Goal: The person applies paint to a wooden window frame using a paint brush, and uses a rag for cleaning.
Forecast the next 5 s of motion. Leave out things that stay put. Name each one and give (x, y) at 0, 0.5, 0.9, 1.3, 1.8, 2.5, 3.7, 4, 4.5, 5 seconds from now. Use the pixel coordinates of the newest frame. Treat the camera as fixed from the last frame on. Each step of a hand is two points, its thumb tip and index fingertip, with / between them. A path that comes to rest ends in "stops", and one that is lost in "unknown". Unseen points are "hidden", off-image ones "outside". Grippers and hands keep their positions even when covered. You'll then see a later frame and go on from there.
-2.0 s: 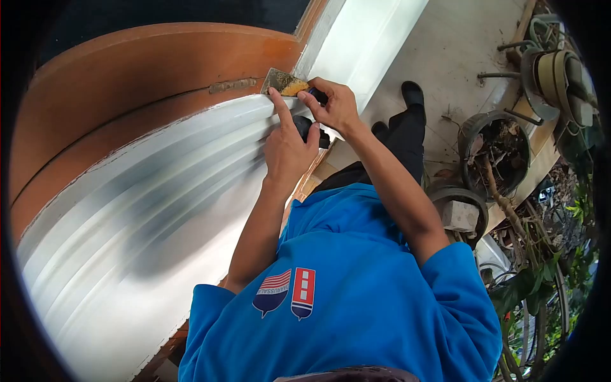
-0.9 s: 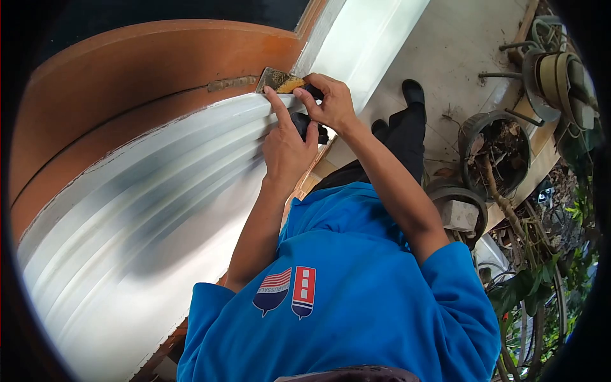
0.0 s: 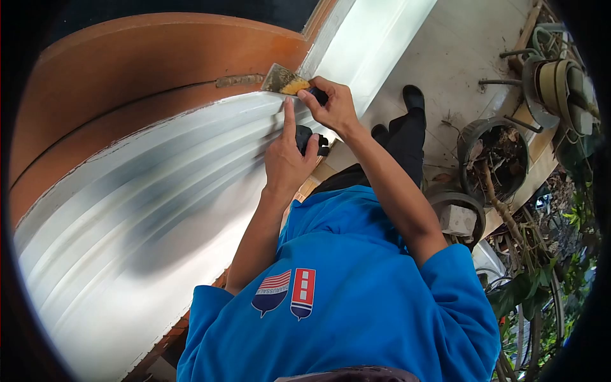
putty knife with black and blue handle: (298, 87) (299, 86) (297, 87) (304, 87) (373, 115) (300, 79) (269, 95) (159, 141) (270, 124) (337, 62)
black rag: (305, 139) (306, 143) (310, 144) (309, 143) (322, 124) (276, 125) (256, 126) (165, 201) (244, 94) (308, 78)
left hand: (314, 137)/(284, 100) (315, 139)/(293, 107) (317, 143)/(302, 118) (316, 144)/(304, 125) (321, 138)/(312, 117) (297, 138)/(264, 116) (274, 140)/(249, 114) (177, 205)/(133, 183) (290, 148)/(278, 135) (322, 104)/(304, 76)
right hand: (301, 93)/(308, 90) (301, 93)/(309, 89) (301, 93)/(310, 90) (301, 94)/(310, 90) (349, 109)/(352, 107) (278, 91)/(273, 87) (265, 116)/(255, 97) (164, 156)/(147, 132) (272, 118)/(259, 90) (316, 64)/(316, 53)

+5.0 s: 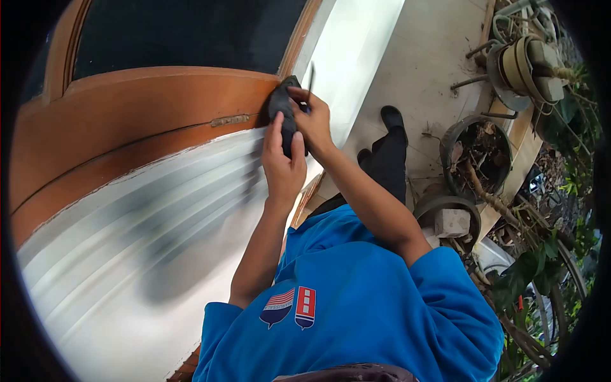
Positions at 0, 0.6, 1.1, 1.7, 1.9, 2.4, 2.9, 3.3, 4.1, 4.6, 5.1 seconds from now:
putty knife with black and blue handle: (308, 95) (298, 83) (260, 94) (293, 125) (310, 118) (301, 115) (302, 101) (302, 102) (304, 100) (295, 105) (300, 99)
black rag: (284, 113) (274, 107) (247, 119) (283, 147) (288, 147) (291, 167) (310, 163) (308, 155) (317, 152) (315, 160) (315, 154)
left hand: (299, 133)/(281, 112) (294, 129)/(269, 107) (285, 147)/(250, 126) (294, 165)/(278, 140) (286, 165)/(280, 139) (286, 175)/(281, 169) (304, 153)/(299, 139) (316, 158)/(310, 139) (335, 159)/(316, 130) (332, 162)/(318, 139) (334, 158)/(323, 133)
right hand: (290, 100)/(290, 90) (278, 88)/(279, 82) (254, 92)/(258, 91) (278, 125)/(278, 118) (292, 122)/(289, 123) (295, 114)/(300, 121) (298, 103)/(302, 107) (298, 103)/(303, 109) (298, 103)/(306, 105) (295, 112)/(300, 112) (300, 105)/(304, 102)

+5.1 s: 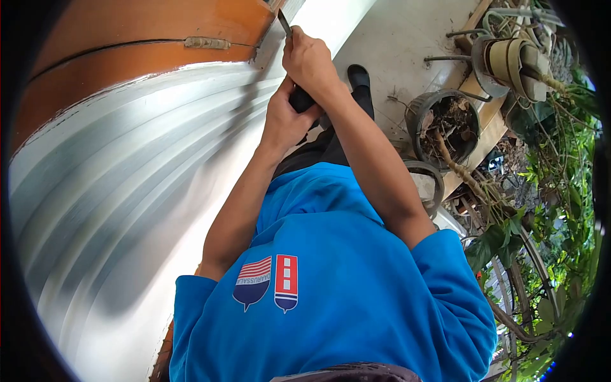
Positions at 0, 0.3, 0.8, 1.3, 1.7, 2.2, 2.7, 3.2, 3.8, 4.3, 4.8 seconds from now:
putty knife with black and blue handle: (289, 36) (289, 33) (290, 34) (277, 45) (290, 38) (289, 35) (281, 43) (269, 58) (270, 61) (269, 65) (264, 68)
black rag: (302, 99) (302, 95) (307, 96) (304, 109) (303, 100) (303, 96) (304, 104) (294, 122) (292, 125) (292, 128) (296, 131)
left hand: (324, 105)/(313, 77) (324, 102)/(313, 75) (327, 103)/(316, 72) (327, 112)/(312, 83) (325, 107)/(312, 76) (322, 103)/(313, 73) (326, 109)/(312, 79) (317, 123)/(301, 96) (316, 126)/(303, 101) (314, 131)/(300, 104) (320, 131)/(304, 106)
right hand: (288, 42)/(291, 40) (287, 39)/(291, 39) (289, 39)/(293, 38) (282, 57)/(285, 54) (286, 44)/(292, 43) (284, 40)/(289, 41) (281, 50)/(284, 48) (272, 68)/(275, 66) (270, 71)/(275, 68) (269, 75)/(275, 73) (268, 79)/(272, 78)

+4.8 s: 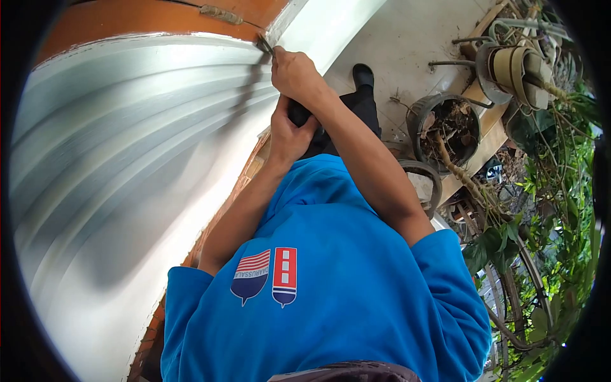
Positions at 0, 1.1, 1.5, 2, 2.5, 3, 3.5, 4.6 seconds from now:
putty knife with black and blue handle: (271, 52) (287, 122) (283, 114) (273, 54) (279, 51) (283, 55) (276, 74) (275, 72)
black rag: (299, 113) (309, 104) (294, 65) (283, 17) (283, 15) (281, 16) (268, 8) outside
left hand: (322, 114)/(309, 89) (297, 113)/(299, 85) (295, 103)/(292, 70) (290, 44)/(290, 25) (298, 45)/(288, 23) (296, 71)/(281, 46) (291, 60)/(274, 31) (291, 61)/(268, 27)
right hand: (274, 61)/(278, 62) (304, 96)/(304, 80) (295, 55)/(300, 41) (290, 10)/(293, 4) (291, 14)/(288, 14) (290, 17)/(286, 17) (276, 2)/(278, 1) outside

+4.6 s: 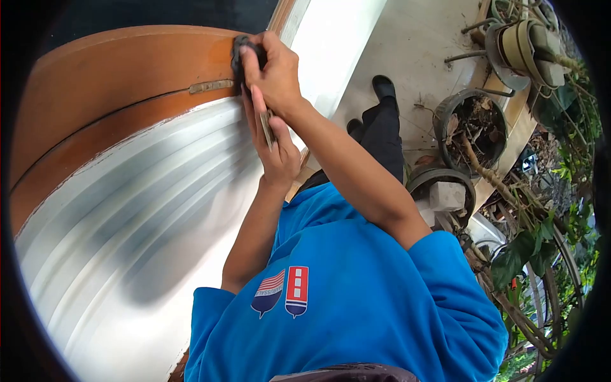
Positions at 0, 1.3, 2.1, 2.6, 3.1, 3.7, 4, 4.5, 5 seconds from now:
putty knife with black and blue handle: (268, 128) (305, 96) (300, 80) (301, 79) (300, 80) (298, 80) (305, 110) (283, 107) (275, 153)
black rag: (244, 57) (320, 87) (300, 60) (298, 59) (299, 60) (299, 62) (328, 94) (268, 64) (256, 72)
left hand: (279, 117)/(254, 87) (284, 72)/(300, 74) (268, 60)/(287, 58) (265, 59)/(285, 57) (268, 59)/(287, 58) (266, 61)/(285, 59) (278, 83)/(292, 78) (275, 111)/(267, 86) (272, 162)/(279, 133)
right hand: (247, 47)/(253, 44) (303, 100)/(312, 75) (294, 81)/(298, 60) (294, 80)/(294, 57) (295, 79)/(301, 63) (294, 83)/(298, 61) (329, 95)/(320, 81) (277, 48)/(281, 45) (262, 61)/(263, 52)

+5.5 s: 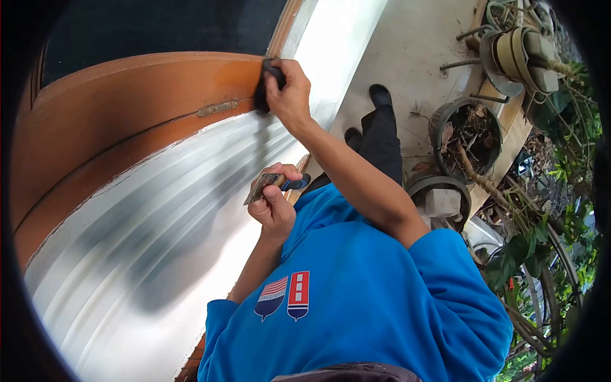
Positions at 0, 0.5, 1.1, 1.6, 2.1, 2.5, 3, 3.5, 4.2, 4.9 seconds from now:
putty knife with black and blue handle: (277, 183) (272, 188) (271, 193) (278, 191) (279, 189) (279, 186) (280, 186) (279, 186) (283, 191) (280, 196)
black rag: (268, 82) (242, 80) (271, 84) (271, 85) (271, 86) (271, 86) (271, 85) (263, 82) (260, 79) (269, 90)
left hand: (270, 193)/(278, 162) (271, 196)/(278, 170) (268, 200)/(276, 178) (277, 197)/(284, 175) (278, 193)/(287, 172) (278, 192)/(289, 172) (278, 191)/(289, 172) (277, 194)/(289, 176) (283, 199)/(291, 176) (280, 204)/(289, 182)
right hand: (269, 73)/(272, 65) (248, 89)/(241, 78) (272, 70)/(276, 66) (272, 71)/(278, 70) (269, 70)/(275, 70) (268, 70)/(275, 72) (268, 70)/(276, 73) (264, 71)/(268, 69) (259, 65)/(266, 64) (267, 91)/(267, 81)

